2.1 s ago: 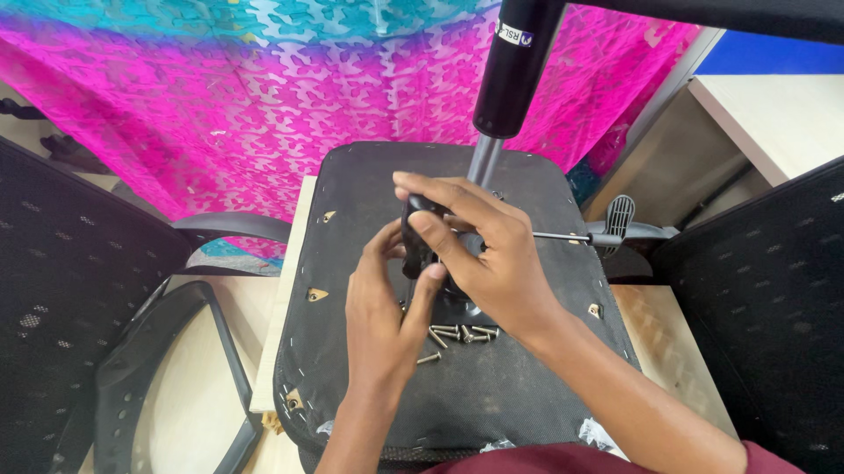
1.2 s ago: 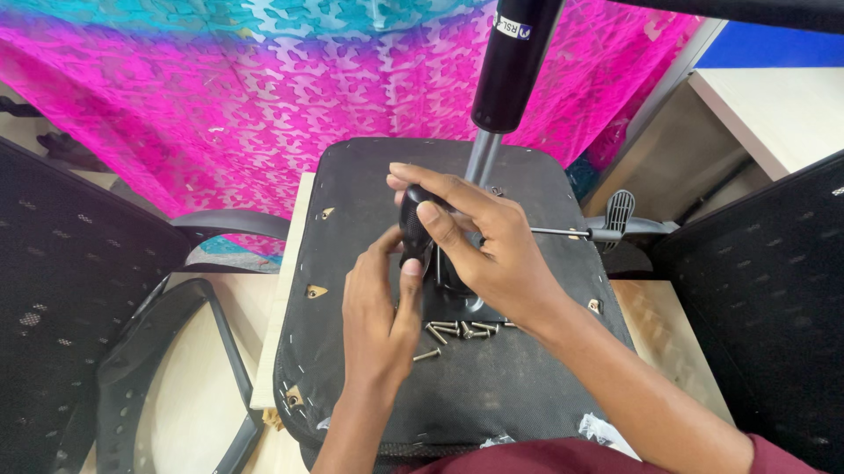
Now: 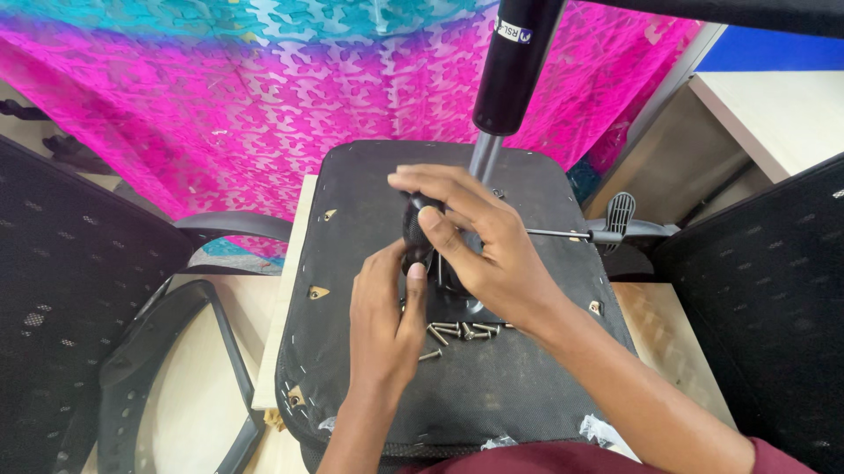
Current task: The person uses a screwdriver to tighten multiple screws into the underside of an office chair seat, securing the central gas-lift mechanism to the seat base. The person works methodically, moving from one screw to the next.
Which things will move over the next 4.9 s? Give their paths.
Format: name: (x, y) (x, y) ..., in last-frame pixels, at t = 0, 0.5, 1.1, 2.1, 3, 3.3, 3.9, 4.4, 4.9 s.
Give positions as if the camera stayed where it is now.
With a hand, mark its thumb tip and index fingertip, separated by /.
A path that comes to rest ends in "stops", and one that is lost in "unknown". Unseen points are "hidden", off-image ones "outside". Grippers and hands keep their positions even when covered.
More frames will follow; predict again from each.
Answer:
left hand: (424, 267)/(402, 233) (429, 269)/(403, 251) (430, 270)/(400, 244) (428, 270)/(400, 247) (428, 270)/(402, 240) (422, 264)/(402, 237) (429, 268)/(398, 229) (420, 264)/(404, 249) (426, 269)/(394, 242)
right hand: (420, 218)/(396, 182) (404, 229)/(398, 193) (399, 234)/(392, 196) (405, 230)/(399, 196) (416, 215)/(398, 175) (427, 213)/(403, 177) (418, 221)/(400, 185) (403, 237)/(397, 193) (417, 219)/(394, 184)

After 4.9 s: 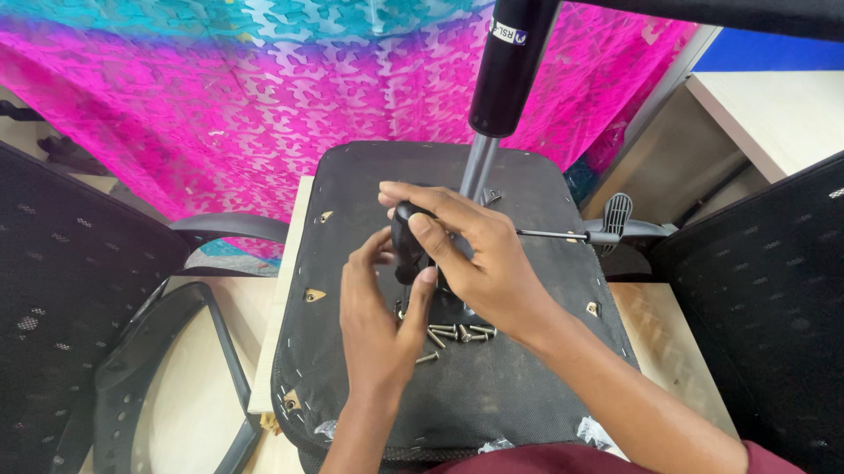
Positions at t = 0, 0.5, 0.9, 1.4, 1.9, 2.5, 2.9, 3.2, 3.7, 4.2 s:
right hand: (412, 222)/(389, 187) (401, 236)/(387, 189) (412, 224)/(394, 180) (399, 240)/(390, 205) (408, 228)/(391, 186) (412, 224)/(394, 175) (403, 235)/(391, 196) (401, 237)/(391, 199) (407, 226)/(391, 178) (399, 247)/(392, 199)

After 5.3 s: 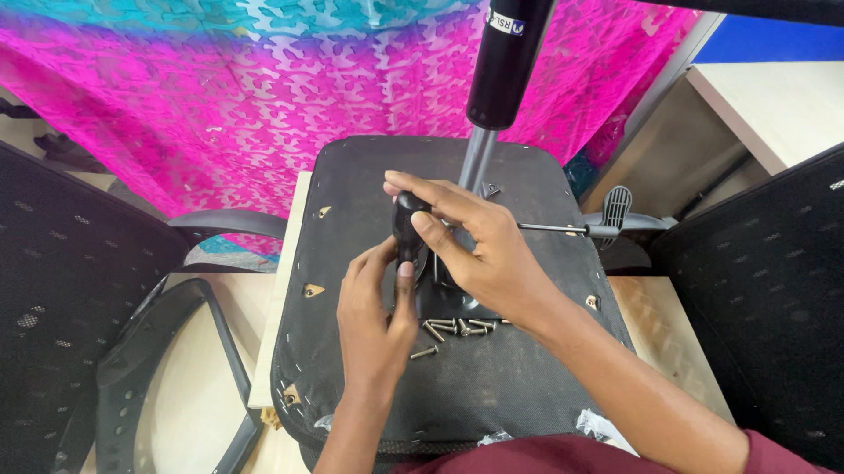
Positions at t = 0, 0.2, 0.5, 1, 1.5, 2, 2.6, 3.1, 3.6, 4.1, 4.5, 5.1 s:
black-handled screwdriver: (407, 245) (411, 256) (411, 259) (411, 248) (415, 254) (425, 254) (465, 241) (499, 206) (526, 158) (551, 186) (505, 174) (525, 158)
silver screw: (423, 352) (423, 352) (423, 352) (423, 352) (423, 352) (423, 352) (442, 287) (457, 234) (506, 172) (489, 189) (487, 192) (493, 181)
left hand: (413, 264)/(394, 235) (419, 267)/(394, 242) (420, 269)/(393, 246) (416, 266)/(400, 245) (426, 274)/(398, 249) (437, 283)/(401, 254) (438, 334)/(425, 328) (435, 229)/(449, 235) (437, 271)/(430, 261) stops
right hand: (415, 224)/(397, 180) (397, 238)/(389, 195) (396, 239)/(390, 203) (415, 229)/(395, 179) (396, 239)/(400, 196) (408, 234)/(421, 188) (427, 258)/(436, 258) (475, 231)/(467, 224) (514, 173)/(516, 164) (502, 183)/(504, 173) (490, 186)/(502, 170) (505, 164)/(520, 157)

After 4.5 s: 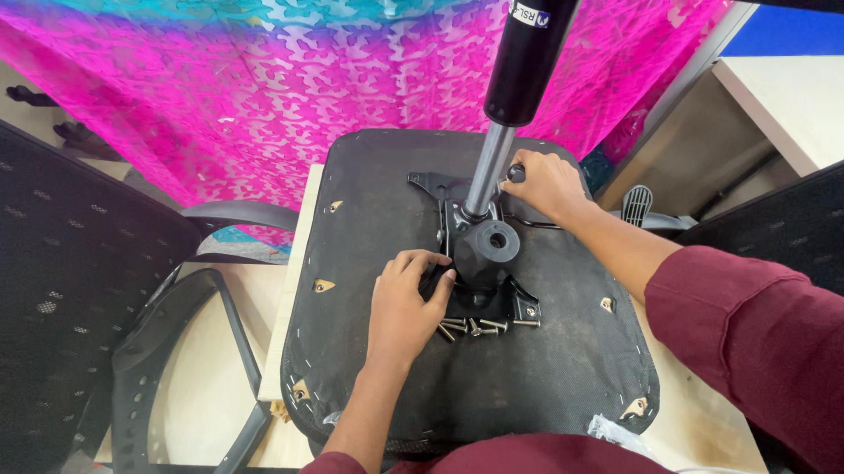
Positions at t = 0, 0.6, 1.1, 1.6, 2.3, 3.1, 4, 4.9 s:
black-handled screwdriver: (518, 174) (539, 158) (579, 184) (590, 120) (574, 128) (552, 121) stops
left hand: (451, 275)/(444, 263) (450, 274)/(443, 264) (448, 275)/(443, 263) (448, 274)/(442, 264) (448, 274)/(442, 263) (448, 275)/(443, 263) (448, 280)/(444, 252) (456, 278)/(450, 241)
right hand: (503, 185)/(516, 169) (519, 164)/(534, 156) (564, 128)/(572, 105) (611, 75)/(644, 67) (590, 88)/(619, 78) (572, 71)/(592, 25) (580, 63)/(584, 28) (570, 81)/(578, 63)

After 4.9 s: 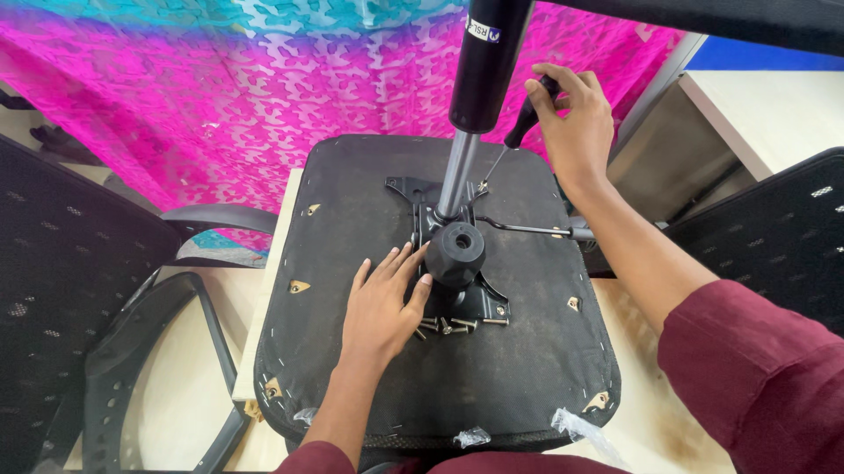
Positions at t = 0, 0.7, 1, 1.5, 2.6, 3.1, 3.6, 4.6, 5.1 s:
left hand: (425, 277)/(421, 242) (423, 276)/(422, 243) (422, 272)/(421, 243) (418, 259)/(403, 230) (460, 234)/(461, 236) stops
right hand: (533, 92)/(541, 75) (529, 88)/(540, 63) (533, 81)/(539, 42) (523, 94)/(529, 75) (520, 82)/(525, 66) (519, 79)/(526, 49) (527, 80)/(536, 36) (526, 87)/(534, 53) (530, 81)/(538, 62)

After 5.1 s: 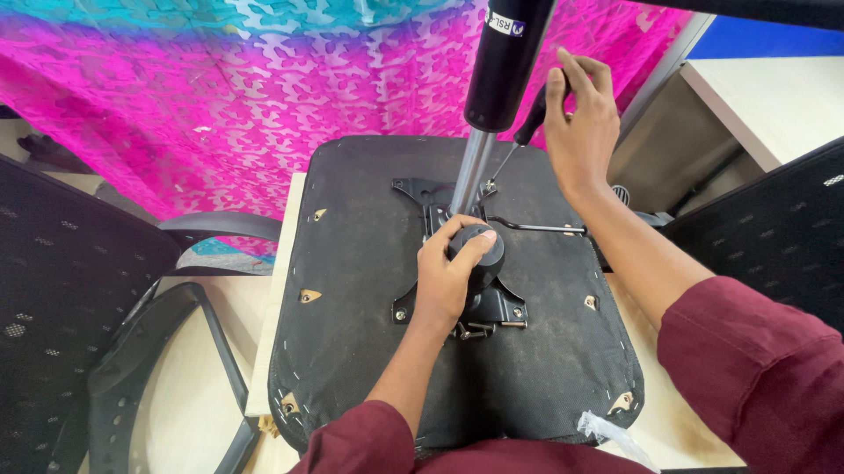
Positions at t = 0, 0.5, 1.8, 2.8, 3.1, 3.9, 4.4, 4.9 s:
right hand: (555, 72)/(562, 51) (539, 91)/(556, 69) (541, 84)/(557, 71) (549, 82)/(561, 62) (544, 90)/(559, 76) (554, 87)/(563, 37) (546, 89)/(559, 68) (545, 84)/(551, 56)

